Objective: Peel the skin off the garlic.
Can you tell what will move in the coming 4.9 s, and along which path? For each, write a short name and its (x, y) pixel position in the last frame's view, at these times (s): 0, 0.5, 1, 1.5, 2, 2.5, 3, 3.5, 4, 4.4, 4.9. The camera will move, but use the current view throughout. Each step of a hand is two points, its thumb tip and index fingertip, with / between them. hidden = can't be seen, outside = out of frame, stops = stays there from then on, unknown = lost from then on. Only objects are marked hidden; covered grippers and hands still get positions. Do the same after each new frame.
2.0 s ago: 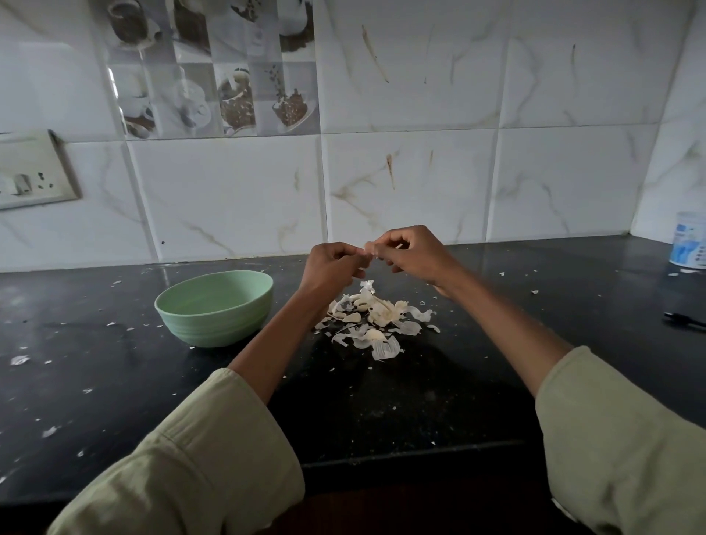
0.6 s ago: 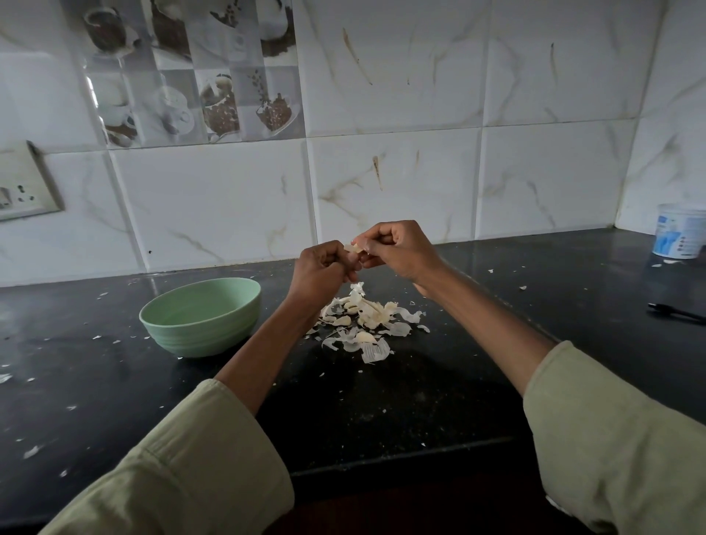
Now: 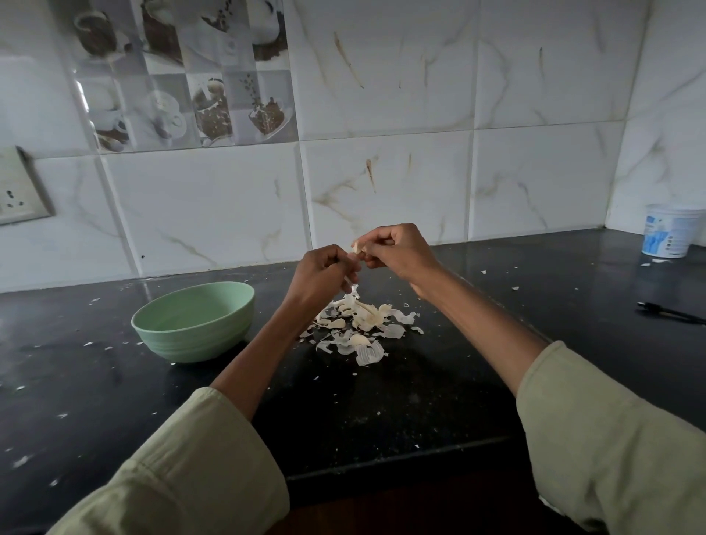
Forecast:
left hand: (350, 256)/(353, 272) (350, 255)/(345, 253) (341, 251)/(338, 247) (346, 252)/(340, 249) (346, 253)/(348, 252) (338, 253)/(340, 247) (342, 251)/(342, 246) (344, 253)/(347, 253) (340, 250)/(347, 250) (346, 251)/(340, 242) (342, 258)/(344, 241)
right hand: (364, 249)/(361, 246) (354, 250)/(357, 249) (355, 252)/(351, 249) (359, 251)/(357, 255) (356, 248)/(359, 255) (351, 242)/(356, 243) (353, 250)/(356, 249) (352, 249)/(357, 256) (350, 260)/(353, 260) (352, 249)/(353, 247) (348, 254)/(357, 253)

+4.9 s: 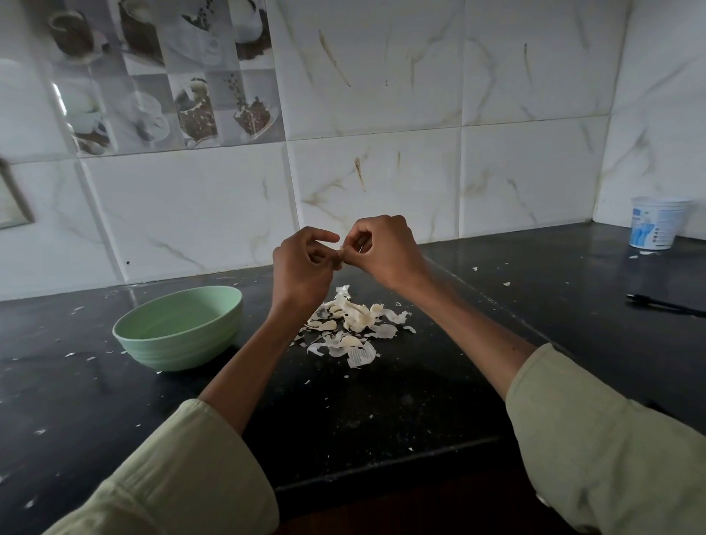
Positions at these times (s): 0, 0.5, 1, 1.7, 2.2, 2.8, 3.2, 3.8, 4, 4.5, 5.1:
left hand: (331, 258)/(333, 241) (338, 253)/(326, 239) (333, 251)/(323, 240) (326, 250)/(322, 238) (332, 254)/(328, 239) (332, 255)/(328, 240) (327, 254)/(324, 240) (324, 260)/(329, 239) (326, 261)/(330, 240) (324, 255)/(315, 246) (330, 238)/(330, 257)
right hand: (337, 254)/(347, 253) (338, 250)/(349, 251) (343, 245)/(347, 250) (341, 253)/(338, 249) (346, 253)/(348, 251) (347, 248)/(346, 244) (346, 234)/(341, 237) (342, 245)/(337, 245) (342, 244)/(338, 242) (341, 226)/(358, 253) (339, 241)/(345, 263)

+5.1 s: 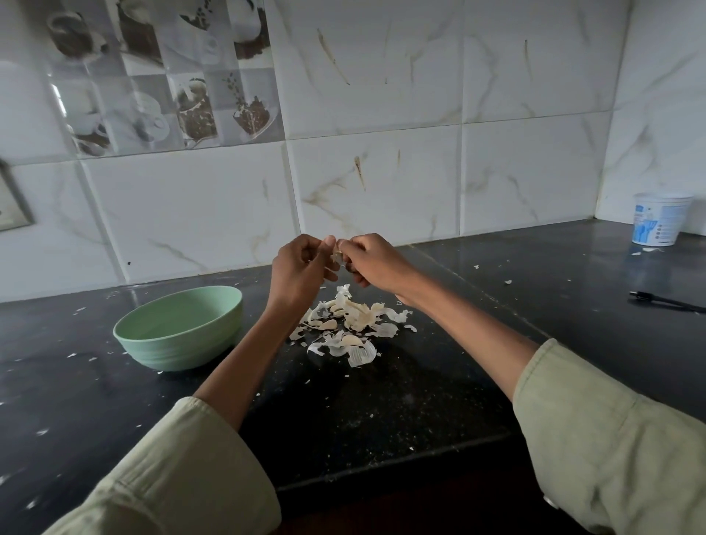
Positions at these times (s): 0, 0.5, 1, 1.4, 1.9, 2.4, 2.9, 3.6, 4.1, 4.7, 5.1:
small garlic clove: (335, 248) (332, 249) (340, 240) (346, 240) (344, 240) (346, 249) (351, 258) (343, 266) (343, 259) stops
left hand: (330, 237)/(330, 256) (323, 236)/(320, 269) (331, 232)/(340, 261) (342, 237)/(351, 261) (339, 241)/(344, 259) (336, 246)/(339, 271) (361, 274)/(339, 261) (342, 267)/(334, 270) (331, 272)/(334, 272) (353, 283)/(346, 274) (343, 261)/(341, 269)
right hand: (339, 240)/(345, 262) (339, 237)/(343, 258) (345, 230)/(344, 253) (347, 218)/(343, 255) (343, 227)/(338, 248) (349, 234)/(365, 254) (351, 243)/(367, 259) (340, 253)/(349, 265) (349, 255)/(344, 255) (355, 261)/(349, 248) (353, 262)/(352, 249)

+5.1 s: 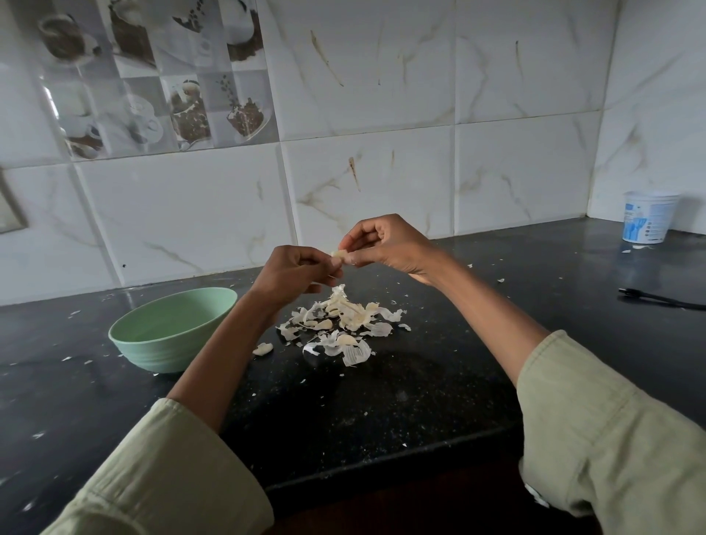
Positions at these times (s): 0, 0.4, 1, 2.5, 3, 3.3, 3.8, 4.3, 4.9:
plump garlic clove: hidden hidden (334, 298) (343, 264) (349, 263) (343, 270) (333, 278) (329, 276) (331, 258)
left hand: (337, 262)/(336, 269) (347, 268)/(331, 255) (243, 247)/(238, 261) (337, 274)/(337, 275) (345, 270)/(340, 270) (344, 272)/(340, 272) (336, 279)/(342, 278) (336, 278)/(341, 277) (330, 256)/(332, 264)
right hand: (347, 263)/(346, 250) (346, 266)/(343, 255) (327, 288)/(330, 286) (344, 255)/(342, 259) (351, 267)/(348, 257) (351, 269)/(353, 261) (372, 268)/(370, 269) (364, 283)/(366, 279) (342, 257)/(339, 251)

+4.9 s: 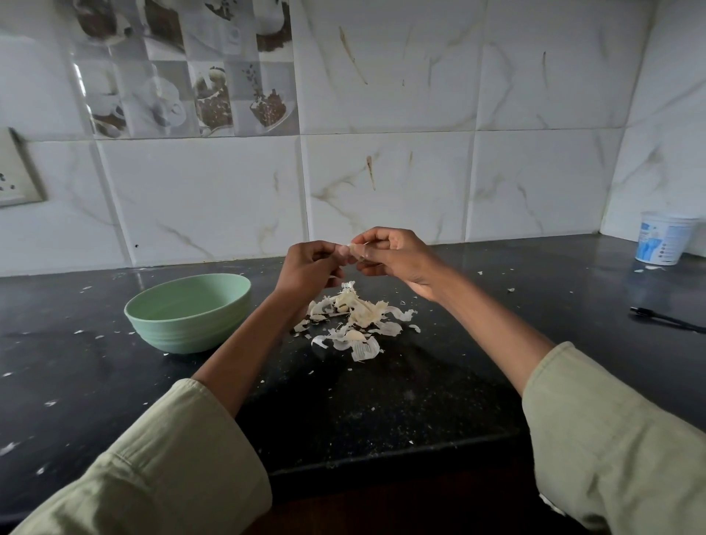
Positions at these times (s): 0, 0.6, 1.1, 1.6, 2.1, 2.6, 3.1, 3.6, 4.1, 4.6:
plump garlic clove: (345, 254) (348, 252) (353, 250) (359, 256) (357, 257) (361, 244) (356, 247) (358, 249) (351, 252) (347, 250)
left hand: (344, 251)/(345, 260) (343, 247)/(345, 257) (346, 238)/(345, 256) (362, 260)/(351, 266) (336, 277)/(352, 276) (354, 286)/(352, 279) (356, 273)/(345, 272) (345, 265)/(351, 269) (338, 249)/(344, 251) (336, 247)/(350, 248)

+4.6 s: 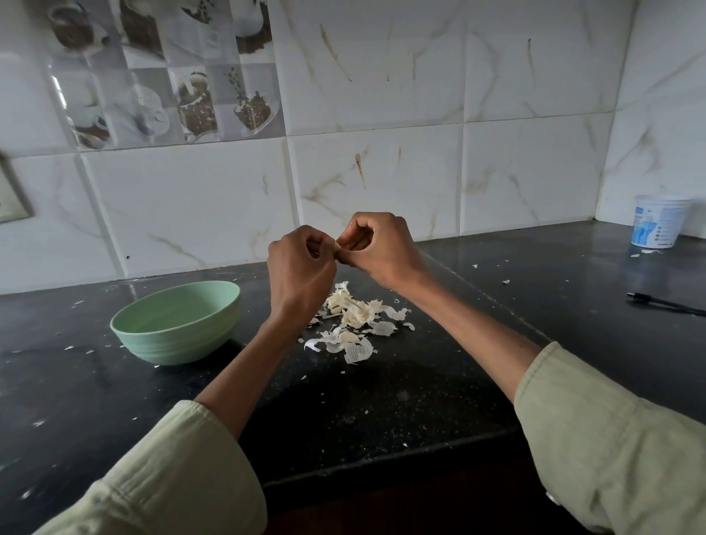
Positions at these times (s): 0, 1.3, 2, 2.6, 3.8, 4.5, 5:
plump garlic clove: (335, 250) (333, 235) (343, 228) (343, 233) (340, 256) stops
left hand: (324, 248)/(338, 249) (336, 237)/(335, 241) (331, 239)/(335, 233) (336, 242)/(335, 234) (334, 255)/(329, 237) (337, 256)/(331, 244) (340, 258)/(339, 248)
right hand: (332, 253)/(343, 247) (340, 229)/(344, 255) (351, 219)/(343, 254) (352, 223)/(352, 246) (345, 253)/(347, 255) stops

